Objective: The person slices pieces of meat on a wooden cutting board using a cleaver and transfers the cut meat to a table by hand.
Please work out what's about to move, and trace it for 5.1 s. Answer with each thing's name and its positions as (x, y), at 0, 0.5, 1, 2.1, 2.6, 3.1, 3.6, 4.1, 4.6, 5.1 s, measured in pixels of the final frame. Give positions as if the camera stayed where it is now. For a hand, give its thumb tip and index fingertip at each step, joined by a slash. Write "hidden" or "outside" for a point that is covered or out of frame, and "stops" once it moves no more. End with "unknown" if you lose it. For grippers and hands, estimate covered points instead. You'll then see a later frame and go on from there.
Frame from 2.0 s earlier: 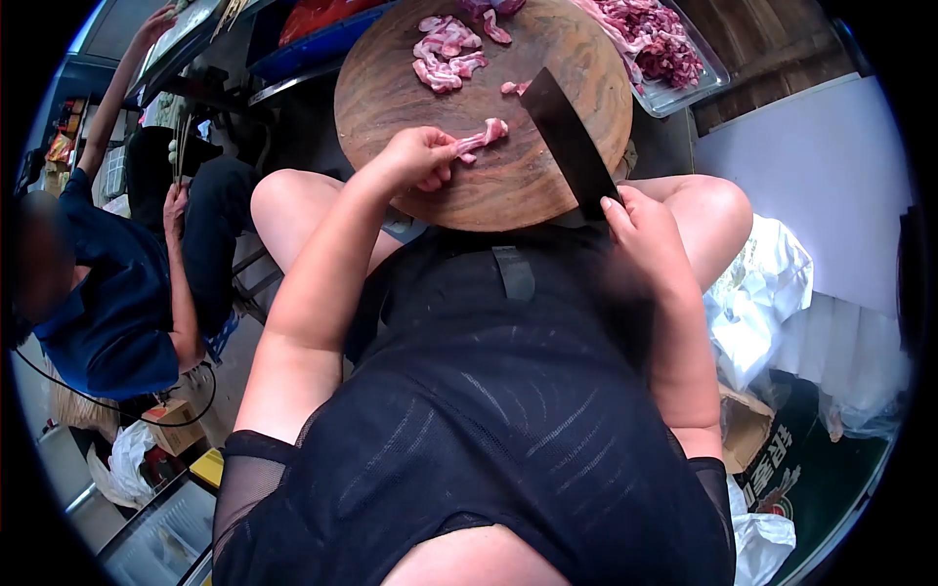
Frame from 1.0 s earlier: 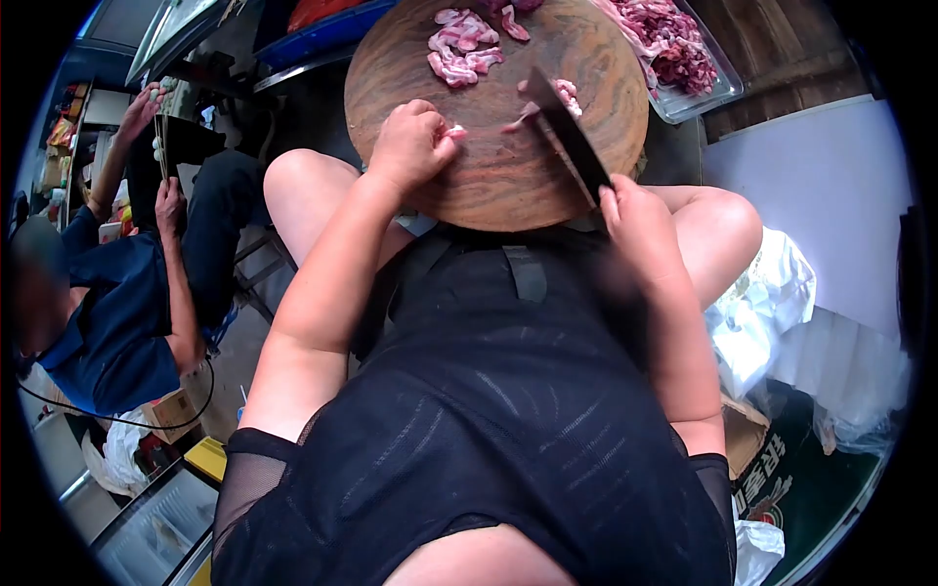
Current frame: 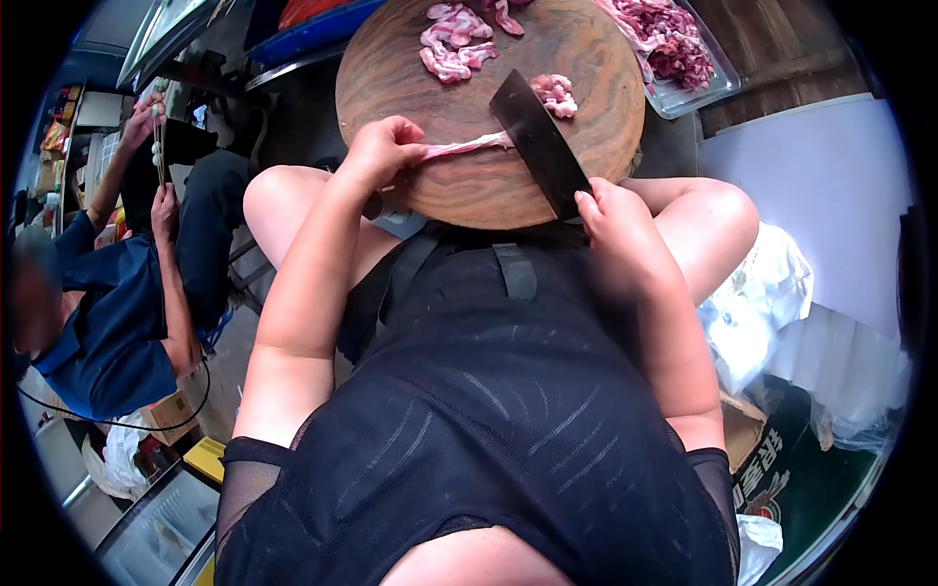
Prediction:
black cleaver: (539, 142) (508, 147) (475, 88) (538, 110) (490, 161) (493, 151) (454, 172) (466, 134) (455, 157) (484, 201)
pink fatty meat strip: (466, 145) (502, 140) (482, 142) (445, 150) (439, 155) (452, 159) (455, 154) (452, 154) (439, 163) (431, 161)
left hand: (424, 149)/(419, 142) (485, 143)/(489, 131) (485, 161)/(479, 123) (437, 167)/(428, 139) (436, 185)/(451, 164) (434, 165)/(436, 151) (445, 172)/(453, 156) (450, 176)/(452, 165) (428, 189)/(435, 175) (430, 185)/(425, 179)
right hand: (580, 194)/(586, 205) (568, 207)/(573, 207) (533, 132)/(539, 133) (576, 170)/(579, 172) (544, 209)/(556, 212) (548, 207)/(554, 202) (516, 213)/(522, 214) (525, 189)/(533, 191) (507, 214)/(514, 209) (548, 249)/(552, 244)

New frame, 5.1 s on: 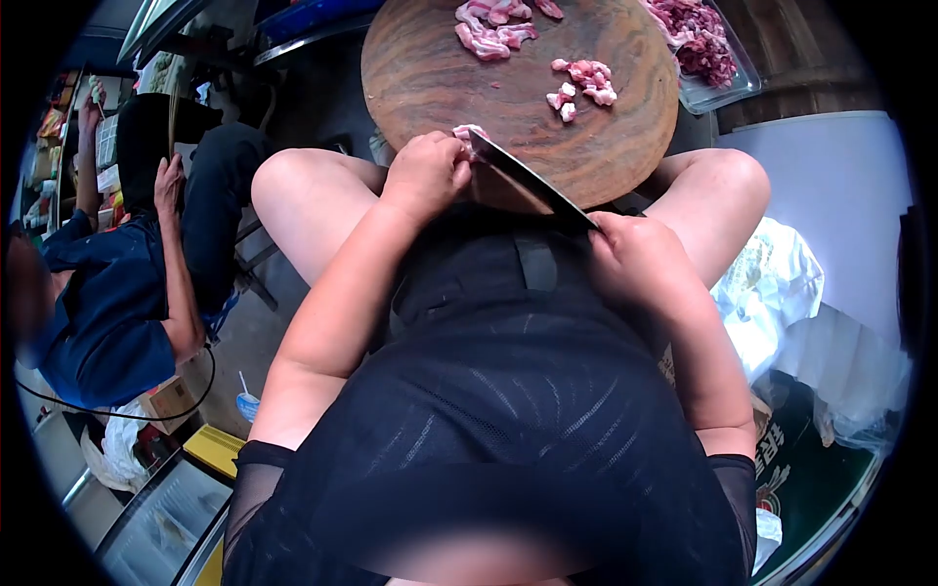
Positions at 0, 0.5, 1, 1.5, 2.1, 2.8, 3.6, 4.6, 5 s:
black cleaver: (531, 183) (554, 150) (602, 136) (614, 138) (519, 129) (634, 109) (607, 126) (525, 126) (567, 30)
pink fatty meat strip: (467, 139) (478, 152) (485, 159) (521, 121) (519, 116) hidden hidden hidden hidden
red and white meat strip: hidden hidden hidden hidden hidden hidden (524, 60) (470, 173) (560, 108)
small pink meat chunk: hidden hidden hidden hidden hidden hidden hidden (520, 88) (538, 35)
left hand: (466, 164)/(460, 158) (479, 180)/(469, 170) (483, 136)/(479, 125) (487, 140)/(493, 134) (499, 133)/(506, 113) (504, 46)/(531, 35) (521, 66)/(517, 52) (463, 171)/(477, 161) (541, 113)/(555, 94)
right hand: (596, 236)/(598, 232) (609, 216)/(611, 213) (640, 210)/(639, 213) (653, 216)/(650, 210) (582, 184)/(581, 186) (676, 179)/(671, 181) (641, 183)/(641, 196) (602, 155)/(605, 159) (620, 81)/(618, 81)

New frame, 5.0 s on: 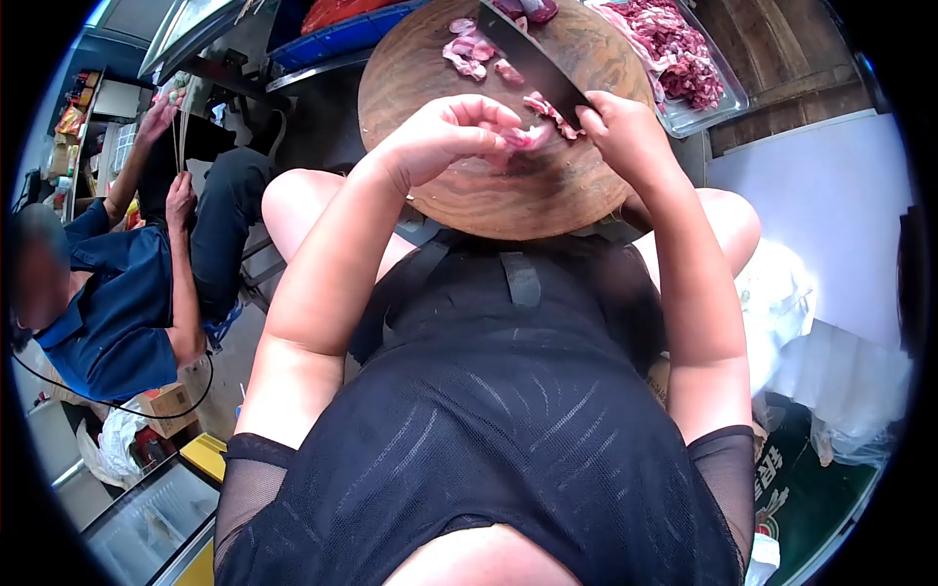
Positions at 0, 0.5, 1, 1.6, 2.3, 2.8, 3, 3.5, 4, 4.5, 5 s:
black cleaver: (533, 64) (548, 140) (536, 154) (489, 90) (489, 123) (508, 142) (508, 151) (501, 85) (485, 152) (491, 123) (456, 146)
red and white meat strip: (520, 139) (491, 146) (529, 143) (517, 142) (515, 137) (503, 145) (506, 145) (480, 147) (486, 145) (467, 151) (469, 146)
left hand: (502, 144)/(516, 126) (465, 146)/(463, 141) (509, 160)/(516, 150) (511, 156)/(524, 146) (501, 151)/(510, 138) (490, 154)/(493, 149) (486, 156)/(495, 150) (463, 146)/(463, 135) (474, 155)/(485, 146) (453, 165)/(453, 141) (457, 164)/(466, 155)
right hand: (583, 109)/(584, 109) (589, 190)/(589, 201) (585, 204)/(587, 192) (541, 129)/(547, 130) (546, 176)/(550, 179) (565, 194)/(567, 186) (565, 204)/(567, 204) (550, 141)/(550, 136) (543, 201)/(544, 201) (546, 178)/(551, 178) (519, 191)/(522, 194)

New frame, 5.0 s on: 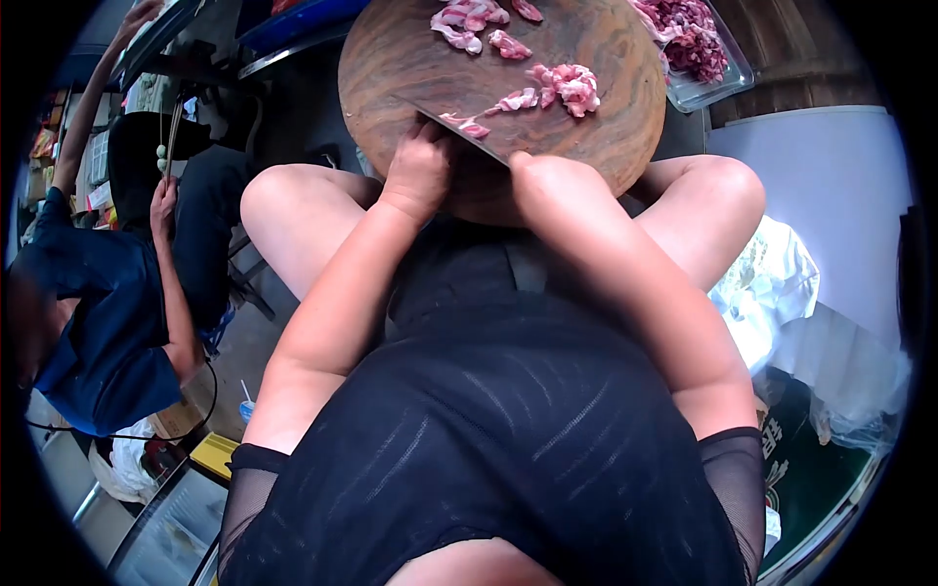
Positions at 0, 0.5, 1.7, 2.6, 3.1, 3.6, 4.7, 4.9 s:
black cleaver: (456, 130) (546, 115) (612, 70) (548, 122) (567, 122) (530, 118) (463, 145) (455, 142)
pink meat strip: hidden hidden hidden (484, 128) (465, 124) (489, 118) (463, 129) (463, 127)
left hand: (455, 146)/(464, 136) (460, 117)/(461, 108) (533, 77)/(552, 57) (464, 135)/(467, 128) (406, 127)/(415, 104) (473, 133)/(472, 124) (482, 186)/(486, 152) (484, 185)/(487, 151)
right hand: (529, 179)/(531, 181) (602, 166)/(607, 167) (633, 139)/(631, 142) (599, 180)/(597, 191) (606, 181)/(608, 186) (583, 167)/(590, 172) (557, 161)/(544, 148) (550, 156)/(552, 153)

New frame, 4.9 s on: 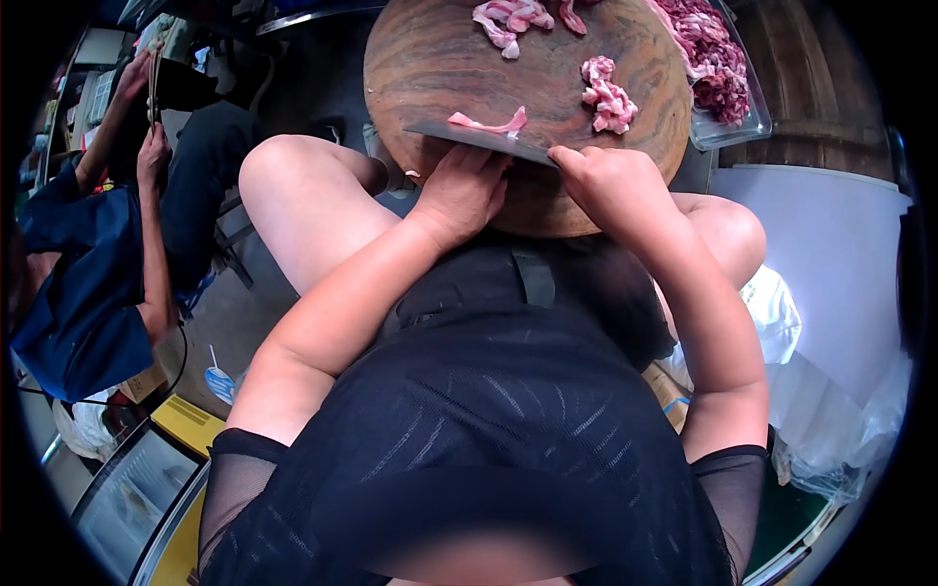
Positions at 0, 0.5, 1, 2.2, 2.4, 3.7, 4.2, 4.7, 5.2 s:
black cleaver: (482, 141) (478, 128) (584, 140) (594, 137) (652, 129) (581, 139) (569, 152) (521, 87) (550, 153)
pink meat strip: (490, 126) (500, 123) (499, 144) (501, 119) (567, 118) hidden hidden hidden hidden
left hand: (499, 188)/(509, 155) (500, 185)/(514, 153) (476, 141)/(482, 133) (503, 124)/(505, 117) (552, 108)/(581, 106) (497, 130)/(481, 132) (501, 142)/(507, 134) (518, 168)/(536, 157) (503, 149)/(509, 134)
right hand: (575, 174)/(578, 171) (562, 153)/(563, 154) (619, 220)/(616, 209) (632, 200)/(626, 195) (668, 207)/(664, 203) (609, 200)/(604, 212) (617, 226)/(615, 209) (580, 136)/(578, 139) (598, 229)/(598, 212)

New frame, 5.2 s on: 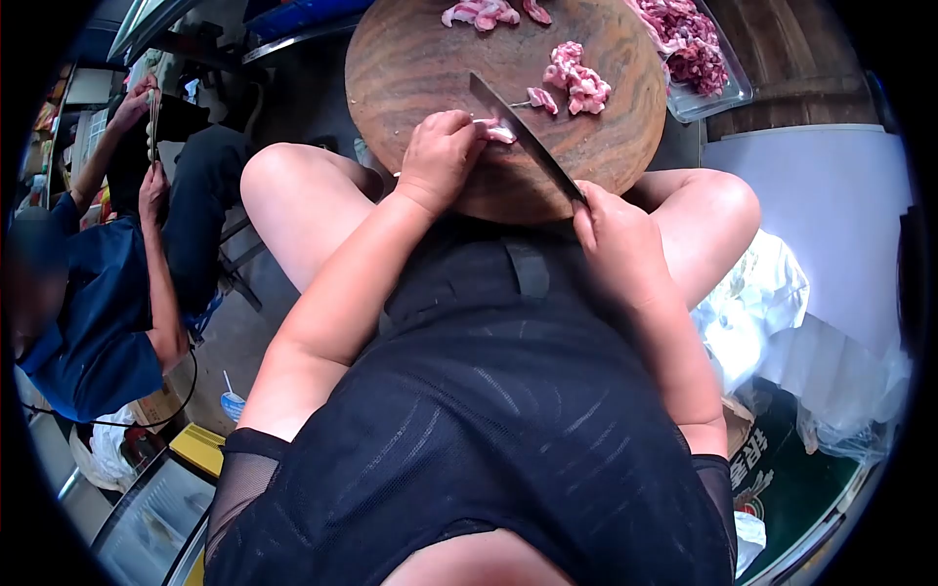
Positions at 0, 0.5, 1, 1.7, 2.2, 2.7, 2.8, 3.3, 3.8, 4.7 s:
black cleaver: (525, 136) (538, 135) (520, 136) (532, 141) (514, 158) (462, 100) (492, 112) (506, 141) (430, 104) (423, 118)
pale sinewy meat strip: (495, 132) (482, 129) (495, 129) (497, 129) (500, 128) (481, 135) (477, 136) (477, 135) (468, 118) (461, 133)
left hand: (482, 141)/(486, 126) (460, 134)/(454, 123) (480, 127)/(477, 116) (479, 134)/(467, 128) (478, 144)/(480, 136) (476, 145)/(488, 136) (469, 139)/(478, 131) (455, 143)/(462, 131) (459, 144)/(468, 134) (458, 155)/(455, 140)
right hand: (581, 203)/(580, 188) (585, 204)/(584, 185) (570, 208)/(573, 187) (578, 214)/(581, 200) (573, 218)/(575, 207) (530, 143)/(525, 144) (560, 156)/(561, 159) (570, 206)/(570, 198) (499, 153)/(501, 154) (493, 167)/(493, 167)

